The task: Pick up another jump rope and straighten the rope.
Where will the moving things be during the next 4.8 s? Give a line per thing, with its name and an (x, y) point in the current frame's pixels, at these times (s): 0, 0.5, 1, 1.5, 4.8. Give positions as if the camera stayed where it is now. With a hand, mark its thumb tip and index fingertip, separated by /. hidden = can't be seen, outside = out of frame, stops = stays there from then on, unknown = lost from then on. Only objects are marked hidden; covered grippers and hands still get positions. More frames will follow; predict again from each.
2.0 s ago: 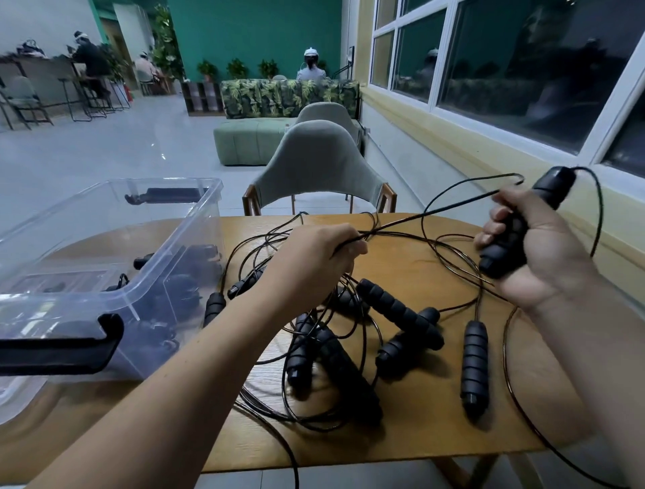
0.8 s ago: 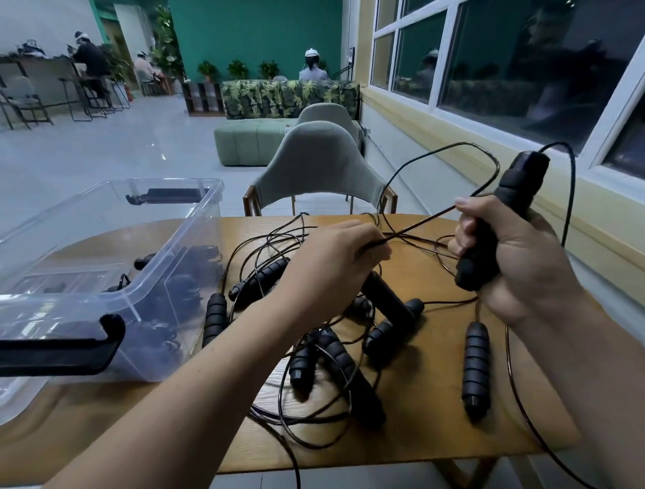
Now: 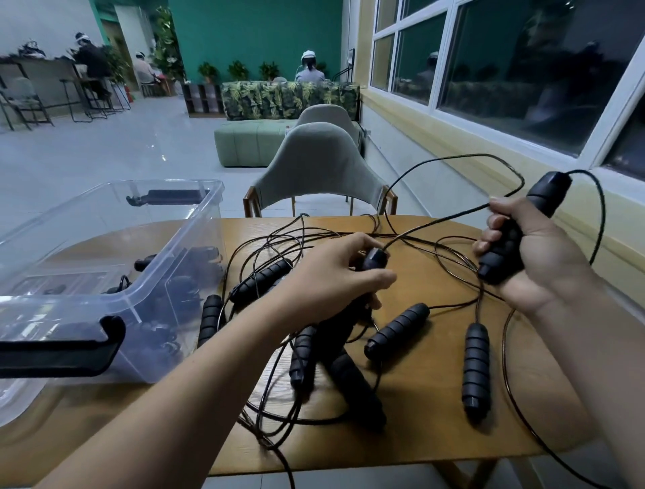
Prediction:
black jump rope with foam handles: (519, 230) (409, 278) (366, 274) (370, 268) (429, 235)
left hand: (392, 278)/(387, 259) (356, 218)/(359, 228) (355, 215)/(359, 227) (362, 218)/(357, 228) (390, 254)/(387, 284)
right hand: (486, 201)/(503, 210) (400, 243)/(390, 258) (371, 254)/(350, 240) (336, 316)/(373, 219) (449, 232)/(406, 241)

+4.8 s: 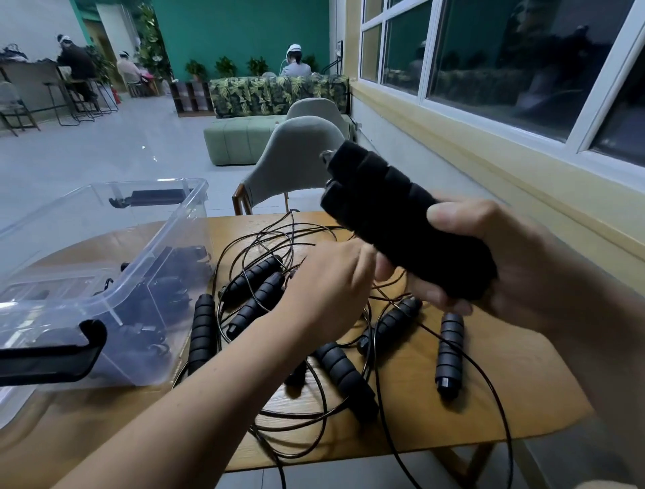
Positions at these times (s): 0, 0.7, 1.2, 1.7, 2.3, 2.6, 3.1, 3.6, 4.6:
black jump rope with foam handles: (408, 224) (393, 231) (383, 314) (412, 217) (375, 237) (396, 215) (390, 267) (416, 313) (428, 195)
left hand: (372, 245)/(371, 276) (378, 249)/(362, 265) (371, 267)/(360, 272) (369, 224)/(369, 271) (368, 265)/(368, 273) (381, 255)/(366, 268) (372, 263)/(349, 274) (384, 271)/(355, 277) (382, 267)/(376, 284)
right hand: (424, 220)/(385, 232) (400, 245)/(402, 224) (398, 322)/(384, 307) (444, 218)/(392, 234) (371, 243)/(358, 221) (391, 218)/(389, 192) (388, 264)/(376, 253) (417, 296)/(400, 322) (436, 182)/(428, 168)

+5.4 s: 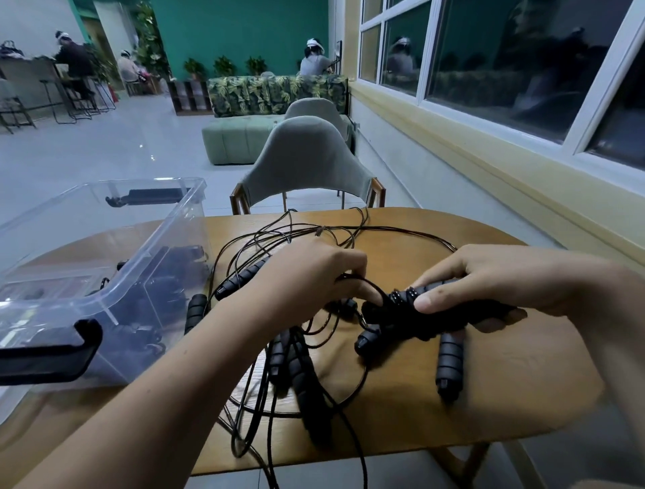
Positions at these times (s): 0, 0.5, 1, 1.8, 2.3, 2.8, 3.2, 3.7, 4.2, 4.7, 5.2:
black jump rope with foam handles: (423, 313) (399, 303) (427, 186) (411, 312) (412, 262) (413, 211) (428, 190) (410, 218) (405, 306) (426, 306) (418, 227)
left hand: (379, 291)/(353, 282) (338, 274)/(337, 268) (385, 279)/(370, 284) (380, 283)/(361, 278) unknown
right hand: (414, 300)/(403, 307) (424, 287)/(370, 306) (451, 168)/(409, 174) (392, 270)/(401, 318) unknown

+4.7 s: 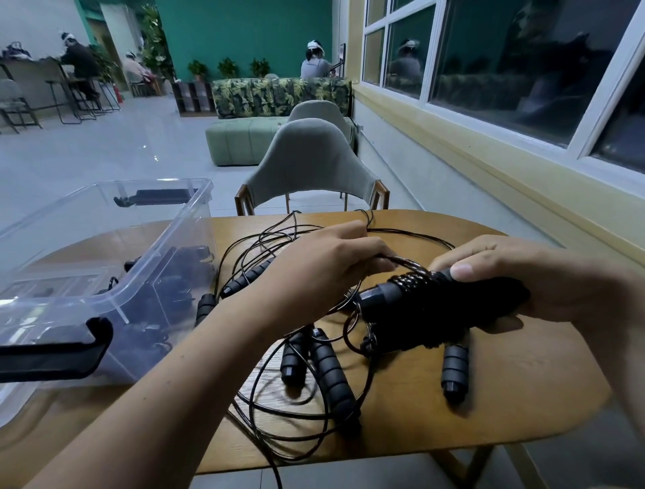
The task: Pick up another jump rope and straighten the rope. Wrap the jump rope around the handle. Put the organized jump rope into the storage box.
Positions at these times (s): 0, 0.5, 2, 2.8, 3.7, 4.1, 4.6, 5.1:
black jump rope with foam handles: (433, 308) (427, 229) (366, 295) (383, 236) (323, 206) (285, 199) (113, 147) (128, 216)
left hand: (390, 258)/(392, 256) (388, 260)/(387, 272) (370, 256)/(363, 252) (347, 258)/(344, 265) (362, 188)/(360, 220) (318, 200)/(310, 215) (140, 189)/(122, 154) (120, 242)/(115, 215)
right hand: (450, 272)/(433, 309) (462, 205)/(424, 244) (377, 251)/(373, 283) (424, 201)/(385, 238) (337, 240)/(354, 221) (281, 253)/(304, 229) (243, 279)/(247, 249) (239, 287)/(237, 266)

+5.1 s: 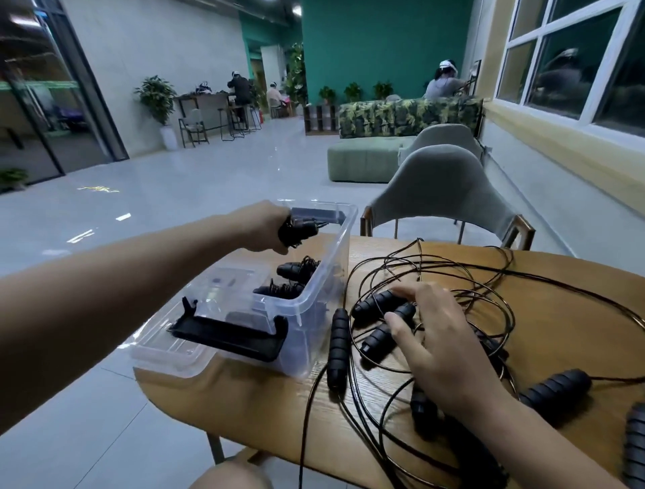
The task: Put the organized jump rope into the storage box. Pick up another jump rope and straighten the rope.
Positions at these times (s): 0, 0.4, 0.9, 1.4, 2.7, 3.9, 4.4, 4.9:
black jump rope with foam handles: (294, 231) (300, 268) (303, 263) (315, 237) (300, 255) (293, 267) stops
left hand: (286, 252)/(285, 229) (285, 291)/(291, 263) (300, 282)/(307, 241) (304, 258)/(314, 222) (302, 266)/(294, 256) (319, 267)/(308, 261) (323, 232)/(319, 230) (448, 278)/(440, 270)
right hand: (395, 317)/(393, 296) (395, 319)/(391, 298) (393, 321)/(390, 300) (398, 319)/(394, 303) (395, 323)/(391, 316) (394, 331)/(392, 323) (408, 323)/(404, 316) (473, 333)/(473, 330)

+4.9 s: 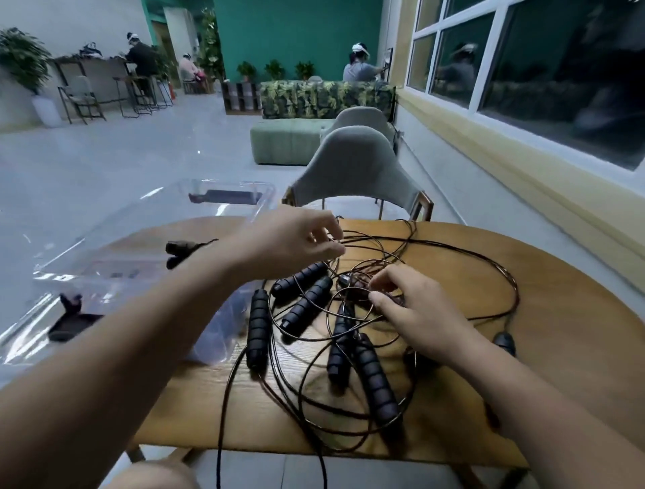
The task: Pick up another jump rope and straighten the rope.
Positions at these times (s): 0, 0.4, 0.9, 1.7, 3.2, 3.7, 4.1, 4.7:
black jump rope with foam handles: (501, 368) (501, 368) (516, 366) (542, 291) (537, 260) (479, 285) (478, 278) (504, 271)
left hand: (346, 246)/(340, 240) (407, 317)/(402, 309) (437, 341)/(449, 312) (413, 274)/(417, 288) (445, 301)/(454, 313) (426, 273)/(435, 286) (435, 276)/(440, 296) (432, 277)/(441, 288)
right hand: (372, 293)/(372, 292) (470, 307)/(477, 310) (483, 348)/(496, 327) (527, 271)/(514, 245) (506, 220)/(506, 227) (438, 260)/(439, 263) (437, 255)/(444, 263) (465, 240)/(468, 244)

